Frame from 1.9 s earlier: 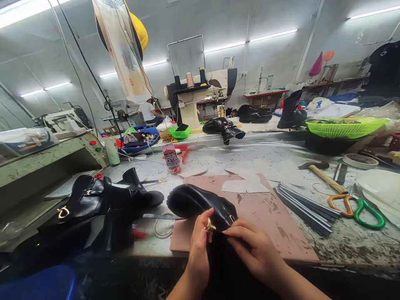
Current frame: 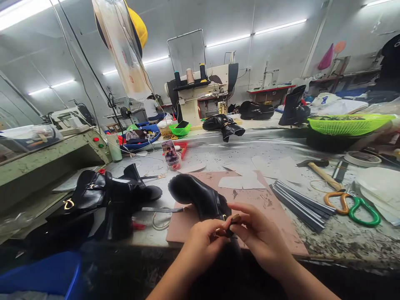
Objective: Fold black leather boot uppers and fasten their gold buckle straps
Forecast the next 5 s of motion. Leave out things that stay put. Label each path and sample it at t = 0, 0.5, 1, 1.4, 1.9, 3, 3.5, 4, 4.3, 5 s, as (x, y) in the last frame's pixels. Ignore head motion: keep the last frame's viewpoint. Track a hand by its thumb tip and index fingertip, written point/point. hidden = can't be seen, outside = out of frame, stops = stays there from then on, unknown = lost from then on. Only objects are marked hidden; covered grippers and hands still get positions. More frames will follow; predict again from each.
left hand: (226, 238)/(235, 231) (223, 236)/(218, 225) (220, 231)/(216, 222) (219, 230)/(216, 222) (222, 246)/(227, 239) (217, 239)/(221, 235) (226, 240)/(224, 235) (227, 240)/(227, 232) (223, 237)/(226, 230) (221, 242)/(231, 234)
right hand: (233, 224)/(229, 207) (226, 221)/(219, 220) (228, 244)/(222, 236) (226, 237)/(223, 244) (233, 243)/(215, 228) (237, 212)/(239, 217) (226, 221)/(225, 221) (231, 212)/(229, 215) (230, 214)/(225, 213) (230, 239)/(232, 237)

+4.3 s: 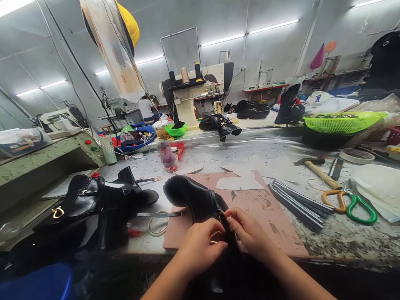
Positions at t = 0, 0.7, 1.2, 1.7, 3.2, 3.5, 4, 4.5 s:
left hand: (223, 244)/(225, 236) (221, 250)/(231, 240) (219, 246)/(230, 240) (219, 243)/(226, 233) (219, 239)/(225, 228) (220, 232)/(221, 223) (219, 228)/(217, 221) (217, 232)/(221, 222)
right hand: (229, 219)/(224, 217) (230, 246)/(232, 244) (241, 254)/(233, 246) (236, 219)/(219, 212) (229, 235)/(226, 244) (226, 230)/(221, 236) (222, 228)/(216, 237) (236, 248)/(230, 250)

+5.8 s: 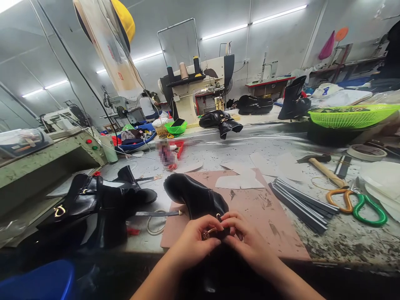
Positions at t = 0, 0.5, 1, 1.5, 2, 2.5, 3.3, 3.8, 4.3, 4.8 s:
left hand: (217, 244)/(222, 235) (219, 235)/(219, 230) (220, 236)/(217, 231) (220, 245)/(218, 240) (225, 240)/(224, 237) (221, 243)/(221, 236) (222, 240)/(220, 233) (224, 238)/(219, 229) (224, 242)/(227, 233) (222, 239)/(219, 236)
right hand: (225, 235)/(220, 227) (226, 232)/(222, 231) (226, 233)/(222, 232) (222, 227)/(219, 224) (222, 232)/(224, 239) (224, 223)/(227, 231) (225, 218)/(224, 226) (228, 219)/(223, 214) (233, 237)/(232, 233) (231, 238)/(233, 234)

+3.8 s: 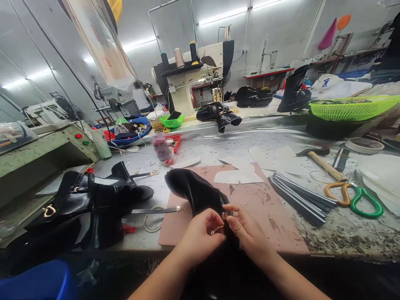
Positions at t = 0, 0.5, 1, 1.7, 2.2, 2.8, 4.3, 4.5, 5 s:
black leather boot with gold buckle strap: (208, 203) (210, 206) (211, 205) (212, 207) (216, 209) stops
left hand: (224, 237)/(219, 227) (224, 241)/(227, 231) (221, 237)/(218, 234) (226, 234)/(223, 233) (231, 226)/(223, 233) (224, 241)/(228, 242) (229, 240)/(226, 241) (228, 240)/(227, 241) (230, 243)/(222, 241)
right hand: (228, 217)/(223, 211) (234, 235)/(232, 231) (232, 236)/(233, 232) (235, 245)/(227, 233) (239, 244)/(235, 244) (238, 234)/(238, 242) (232, 231)/(233, 235) (233, 223)/(234, 228) (230, 220)/(231, 226)

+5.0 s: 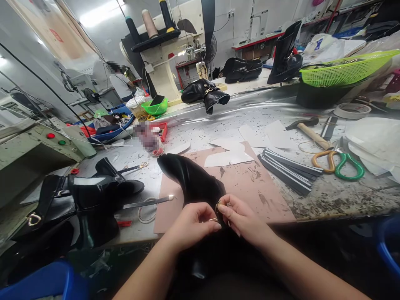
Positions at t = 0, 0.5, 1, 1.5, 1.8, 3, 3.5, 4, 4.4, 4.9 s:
black leather boot with gold buckle strap: (202, 194) (202, 194) (201, 193) (201, 193) (202, 195) (197, 204) (134, 173) (191, 191) (193, 191) (195, 198)
white paper insert: (228, 157) (228, 157) (228, 157) (228, 157) (228, 157) (228, 157) (228, 157) (228, 157) (228, 159) (245, 158)
left hand: (219, 227)/(211, 226) (218, 225)/(214, 226) (216, 217)/(209, 219) (213, 208)/(214, 216) (214, 213)/(211, 223) (169, 204)/(167, 194) (182, 228)/(183, 224) (215, 214)/(209, 193) (219, 219)/(214, 192) (221, 225)/(217, 199)
right hand: (217, 205)/(220, 210) (218, 214)/(213, 225) (217, 219)/(211, 212) (225, 227)/(212, 210) (226, 230)/(211, 211) (216, 185)/(212, 175) (194, 180)/(190, 184) (232, 185)/(223, 186) (231, 151)/(233, 150) (257, 159)/(259, 156)

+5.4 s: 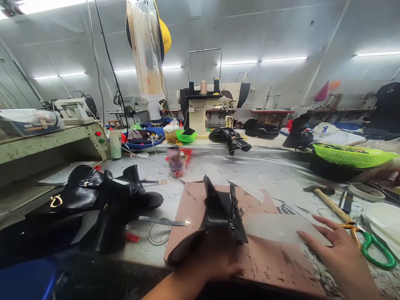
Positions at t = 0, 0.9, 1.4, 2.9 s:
black leather boot with gold buckle strap: (217, 223) (218, 226) (219, 224) (228, 209)
white paper insert: (281, 228) (283, 261) (289, 291) (240, 231)
left hand: (245, 277)/(244, 235) (246, 277)/(243, 232) (247, 280)/(244, 237) (240, 285)/(236, 246)
right hand: (296, 226)/(306, 218) (285, 246)/(281, 247) (302, 283)/(284, 264) (246, 237)/(235, 214)

